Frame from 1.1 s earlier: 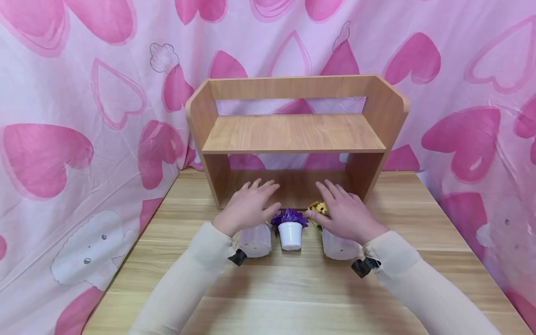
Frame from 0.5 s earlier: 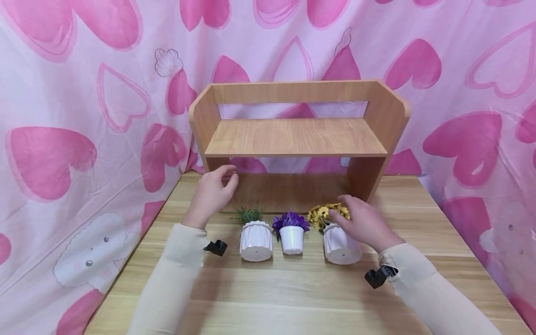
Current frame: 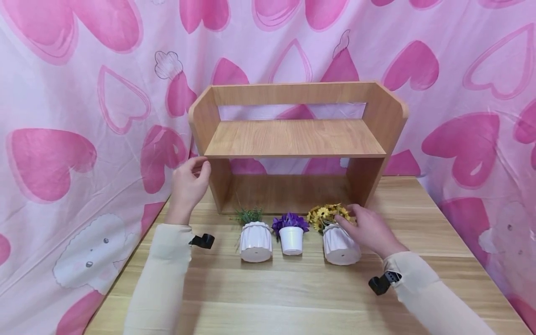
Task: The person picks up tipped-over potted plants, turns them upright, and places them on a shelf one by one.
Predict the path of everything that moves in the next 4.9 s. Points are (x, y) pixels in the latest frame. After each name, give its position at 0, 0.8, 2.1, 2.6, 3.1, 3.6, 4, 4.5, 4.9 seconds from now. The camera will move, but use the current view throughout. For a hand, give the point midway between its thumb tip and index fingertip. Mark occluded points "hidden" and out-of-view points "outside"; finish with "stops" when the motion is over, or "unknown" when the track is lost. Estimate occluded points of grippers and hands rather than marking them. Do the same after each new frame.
right hand: (343, 215) (348, 224) (345, 239) (347, 238) (350, 235) (349, 234) (350, 232) (351, 235) (350, 237)

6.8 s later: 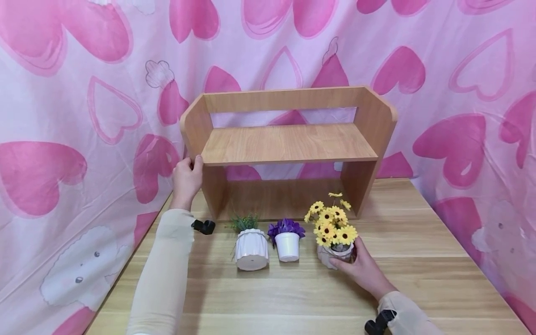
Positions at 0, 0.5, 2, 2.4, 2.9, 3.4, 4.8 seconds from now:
yellow flowers in white ribbed pot: (334, 235) (334, 236) (344, 213) (346, 193) (347, 169) (348, 146) (343, 124)
right hand: (339, 246) (339, 246) (349, 220) (352, 202) (354, 176) (355, 152) (352, 131)

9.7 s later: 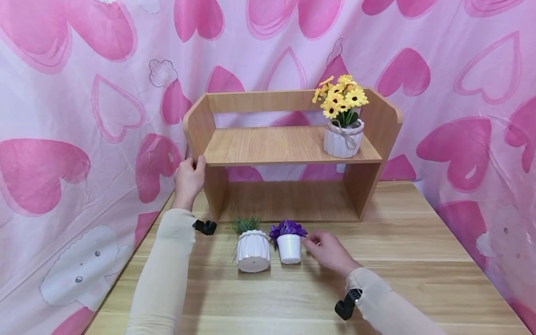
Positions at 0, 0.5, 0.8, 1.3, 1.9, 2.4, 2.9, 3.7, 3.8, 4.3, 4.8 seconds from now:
right hand: (304, 244) (299, 242) (295, 243) (293, 240) (295, 240) (299, 239) (295, 242) (296, 248) stops

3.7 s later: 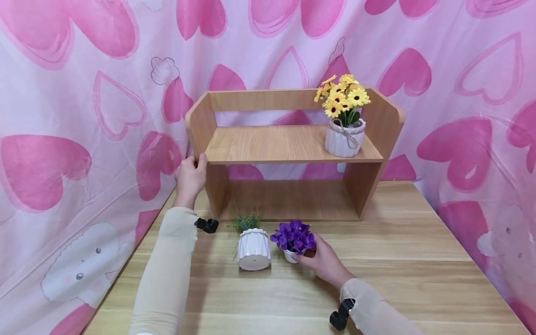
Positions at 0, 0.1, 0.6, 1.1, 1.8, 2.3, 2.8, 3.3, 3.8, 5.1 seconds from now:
purple flowers in small white pot: (293, 241) (293, 241) (293, 242) (292, 241) (294, 238) (299, 227) (300, 214) (300, 194) (301, 177) (301, 141)
right hand: (297, 247) (297, 247) (298, 248) (296, 248) (296, 245) (302, 232) (303, 218) (303, 198) (304, 180) (304, 142)

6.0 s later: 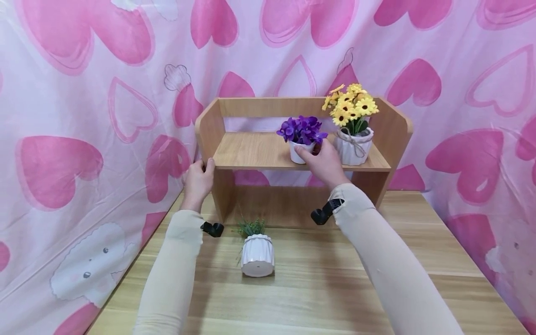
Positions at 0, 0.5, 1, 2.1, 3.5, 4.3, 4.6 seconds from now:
right hand: (305, 142) (305, 139) (311, 142) (302, 193) (278, 240) (269, 249) (265, 252)

